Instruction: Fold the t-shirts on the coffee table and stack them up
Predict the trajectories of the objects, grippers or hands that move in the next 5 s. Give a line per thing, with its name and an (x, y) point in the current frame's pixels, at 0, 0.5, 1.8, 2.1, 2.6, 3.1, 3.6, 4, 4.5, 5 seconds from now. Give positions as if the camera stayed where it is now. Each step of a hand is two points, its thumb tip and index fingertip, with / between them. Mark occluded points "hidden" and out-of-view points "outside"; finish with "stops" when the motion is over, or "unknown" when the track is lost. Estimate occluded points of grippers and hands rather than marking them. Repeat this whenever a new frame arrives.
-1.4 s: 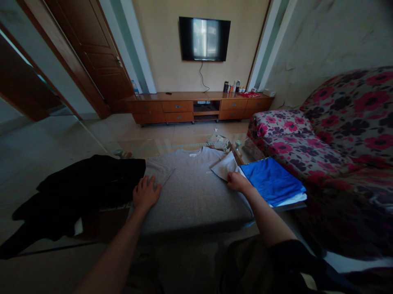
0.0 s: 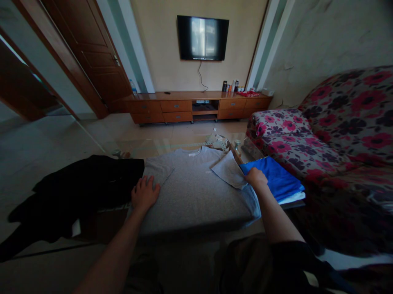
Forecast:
left hand: (157, 185)/(152, 177) (157, 185)/(152, 177) (158, 184)/(152, 176) (157, 184)/(152, 176) (157, 185)/(151, 176) (157, 185)/(151, 177) (156, 185)/(151, 177) (149, 185)/(148, 180) (143, 201)/(139, 192) (124, 222)/(125, 224)
right hand: (245, 175)/(249, 173) (222, 162)/(229, 156) (220, 159)/(231, 154) (220, 160)/(231, 155) (225, 163)/(234, 158) (230, 168)/(236, 160) (229, 173)/(235, 164) (233, 172)/(236, 164) (235, 183)/(241, 174) (247, 195)/(247, 192)

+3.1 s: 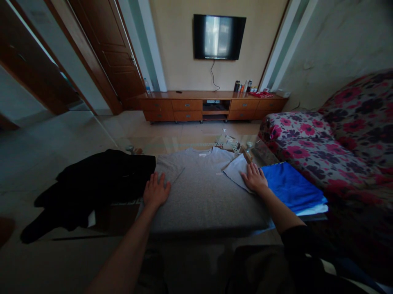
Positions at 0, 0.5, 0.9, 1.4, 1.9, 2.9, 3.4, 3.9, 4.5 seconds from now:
gray t-shirt: (203, 189) (203, 188) (203, 188) (203, 188) (202, 194) (203, 201) (203, 203) (205, 210) (203, 184)
left hand: (169, 183)/(163, 174) (168, 183)/(163, 174) (161, 183)/(161, 177) (155, 198)/(151, 188) (137, 217)/(137, 220) (135, 265)/(130, 260) (141, 263)/(141, 257) unknown
right hand: (243, 171)/(250, 164) (243, 177)/(249, 168) (247, 175)/(250, 167) (250, 188)/(255, 178) (264, 202)/(263, 199) (283, 253)/(285, 250) unknown

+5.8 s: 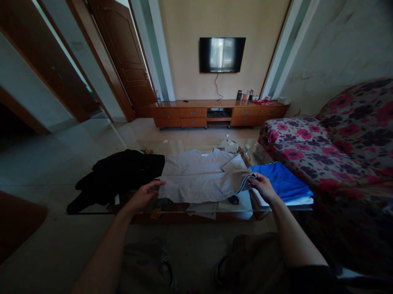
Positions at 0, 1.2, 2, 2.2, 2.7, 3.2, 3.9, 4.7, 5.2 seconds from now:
gray t-shirt: (203, 177) (203, 177) (202, 177) (202, 177) (204, 186) (204, 196) (204, 183) (205, 184) (204, 187)
left hand: (160, 191)/(164, 184) (158, 186)/(158, 176) (155, 186)/(156, 179) (157, 184)/(156, 180) (125, 197)/(126, 196) (116, 213)/(120, 213) (124, 189)/(127, 187) (133, 187)/(135, 186) (155, 190)/(152, 181)
right hand: (249, 178)/(249, 178) (252, 177)/(250, 177) (261, 173)/(260, 175) (264, 174)/(263, 175) (294, 191)/(292, 194) (302, 207)/(297, 204) unknown

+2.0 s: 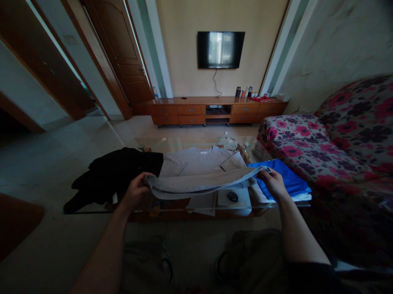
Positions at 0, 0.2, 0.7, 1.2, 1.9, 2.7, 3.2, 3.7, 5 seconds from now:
gray t-shirt: (201, 175) (201, 175) (204, 184) (204, 193) (203, 181) (204, 181) (204, 184) (202, 182) (201, 181)
left hand: (154, 184)/(154, 177) (155, 183)/(154, 179) (122, 195)/(124, 195) (113, 212)/(118, 213) (122, 187)/(125, 185) (131, 186)/(133, 184) (154, 189)/(151, 180) (156, 188)/(156, 182) (177, 178)/(178, 177)
right hand: (261, 170)/(260, 172) (264, 171)/(262, 172) (294, 188)/(291, 191) (302, 204)/(297, 201) unknown

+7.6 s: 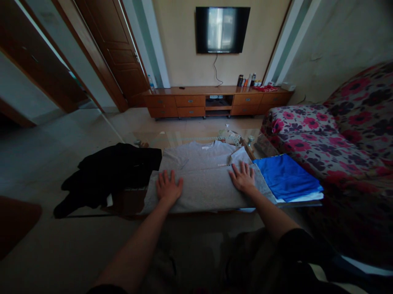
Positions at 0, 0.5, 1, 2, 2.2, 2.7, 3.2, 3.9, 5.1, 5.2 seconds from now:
left hand: (182, 180)/(174, 171) (173, 180)/(170, 171) (173, 178)/(169, 170) (182, 204)/(174, 187) (179, 204)/(170, 187) (174, 195)/(167, 181) (170, 193)/(167, 180) (171, 172)/(170, 166) (171, 152)/(170, 147) (172, 153)/(173, 147)
right hand: (230, 173)/(233, 165) (234, 171)/(238, 164) (224, 172)/(227, 163) (221, 201)/(223, 185) (234, 198)/(236, 183) (245, 188)/(245, 176) (244, 188)/(246, 176) (236, 167)/(239, 161) (233, 148)/(236, 147) (234, 148)/(235, 148)

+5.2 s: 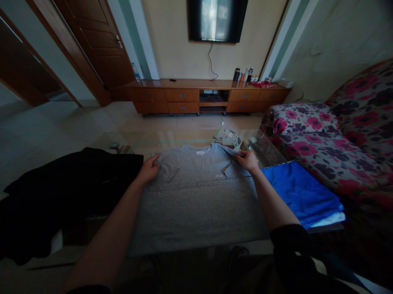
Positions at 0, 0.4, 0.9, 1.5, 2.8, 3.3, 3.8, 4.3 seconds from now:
gray t-shirt: (198, 195) (198, 195) (199, 198) (201, 221) (203, 224) (203, 220) stops
left hand: (158, 163)/(159, 154) (157, 158)/(157, 148) (161, 159)/(161, 157) (124, 226)/(132, 218) (167, 251)/(173, 245) (167, 253)/(174, 246) (138, 206)/(135, 203) (130, 208)/(125, 198)
right hand: (236, 155)/(237, 154) (233, 155)/(234, 150) (229, 160)/(227, 156) (266, 207)/(261, 203) (265, 186)/(267, 188) (272, 191)/(272, 191) (267, 191)/(267, 181) (272, 192)/(266, 181)

